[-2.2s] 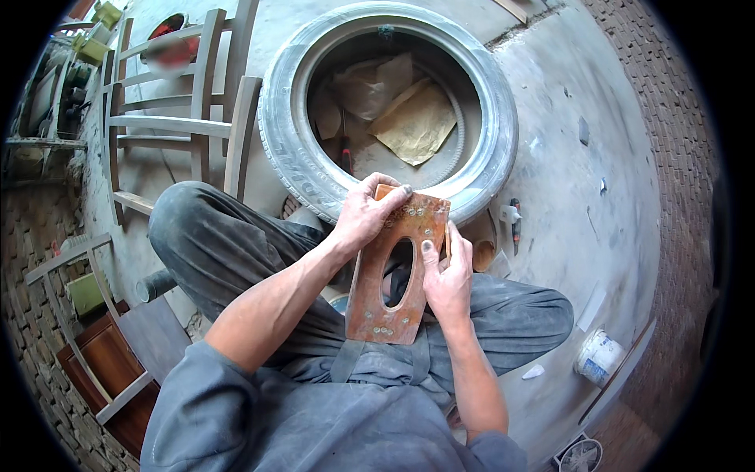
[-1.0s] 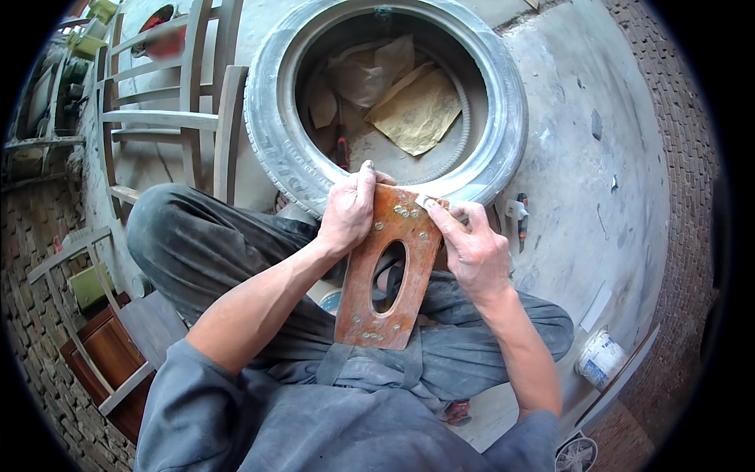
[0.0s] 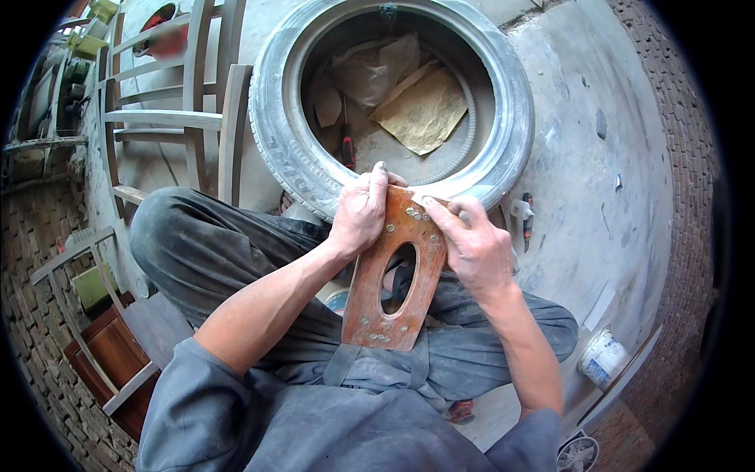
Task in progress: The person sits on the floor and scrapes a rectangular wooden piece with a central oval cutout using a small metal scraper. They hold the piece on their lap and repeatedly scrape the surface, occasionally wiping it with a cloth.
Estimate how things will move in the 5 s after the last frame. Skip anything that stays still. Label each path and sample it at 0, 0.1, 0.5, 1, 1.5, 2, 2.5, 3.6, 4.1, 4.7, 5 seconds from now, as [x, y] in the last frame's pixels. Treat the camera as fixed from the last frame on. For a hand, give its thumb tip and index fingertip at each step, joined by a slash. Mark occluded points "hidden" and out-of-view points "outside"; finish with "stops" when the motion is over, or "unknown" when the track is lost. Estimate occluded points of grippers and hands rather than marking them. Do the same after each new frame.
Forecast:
small metal scraper: [425, 202] [440, 206] [433, 204] [418, 199] [432, 203] [406, 193] [428, 206] [438, 208] [432, 208] [424, 210] [433, 217]
right hand: [451, 228]/[429, 201] [463, 232]/[443, 206] [458, 229]/[437, 203] [446, 225]/[425, 200] [458, 229]/[437, 204] [434, 217]/[411, 192] [453, 231]/[433, 209] [460, 235]/[442, 211] [452, 231]/[433, 206] [453, 235]/[431, 213] [461, 240]/[441, 219]

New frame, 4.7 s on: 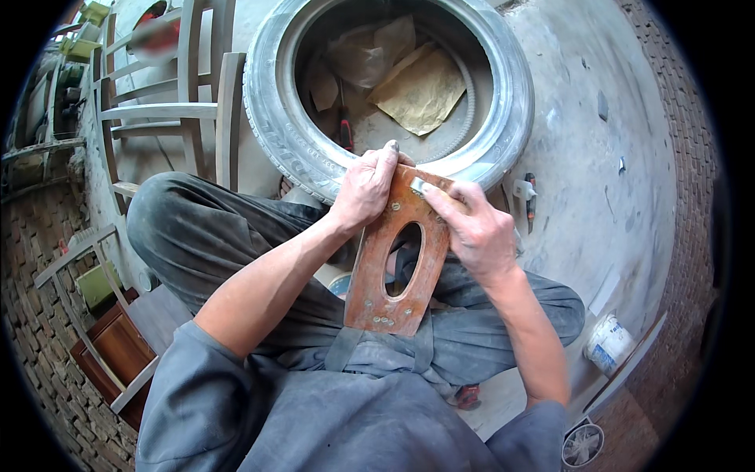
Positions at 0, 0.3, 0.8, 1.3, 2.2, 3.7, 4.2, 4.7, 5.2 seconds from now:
small metal scraper: [422, 189] [432, 196] [446, 198] [423, 187] [415, 181] [447, 188] [445, 190] [447, 194] [452, 207]
left hand: [391, 146]/[406, 170] [391, 145]/[407, 170] [392, 146]/[407, 170] [391, 145]/[408, 171] [396, 146]/[408, 169] [417, 169]/[411, 171] stops
right hand: [453, 214]/[429, 192] [462, 219]/[440, 198] [465, 224]/[446, 199] [452, 216]/[432, 189] [444, 215]/[427, 187] [452, 231]/[451, 193] [451, 236]/[448, 196] [450, 235]/[449, 196] [453, 243]/[455, 206]

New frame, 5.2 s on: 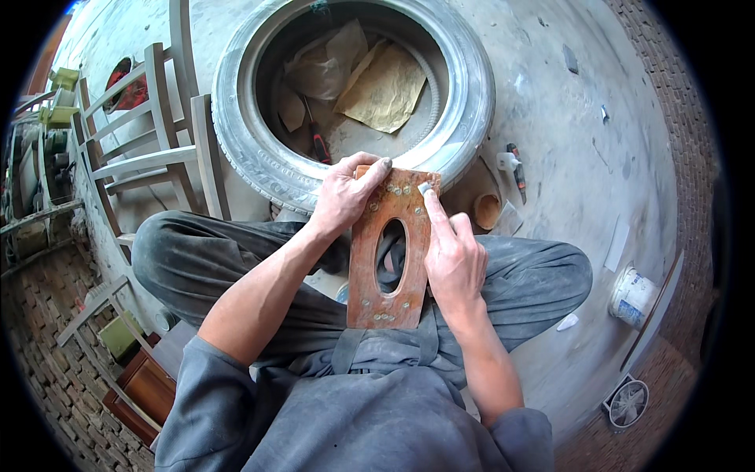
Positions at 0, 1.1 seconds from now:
left hand: [386, 163]/[383, 166] [372, 154]/[383, 167]
right hand: [436, 227]/[429, 190] [447, 210]/[431, 181]

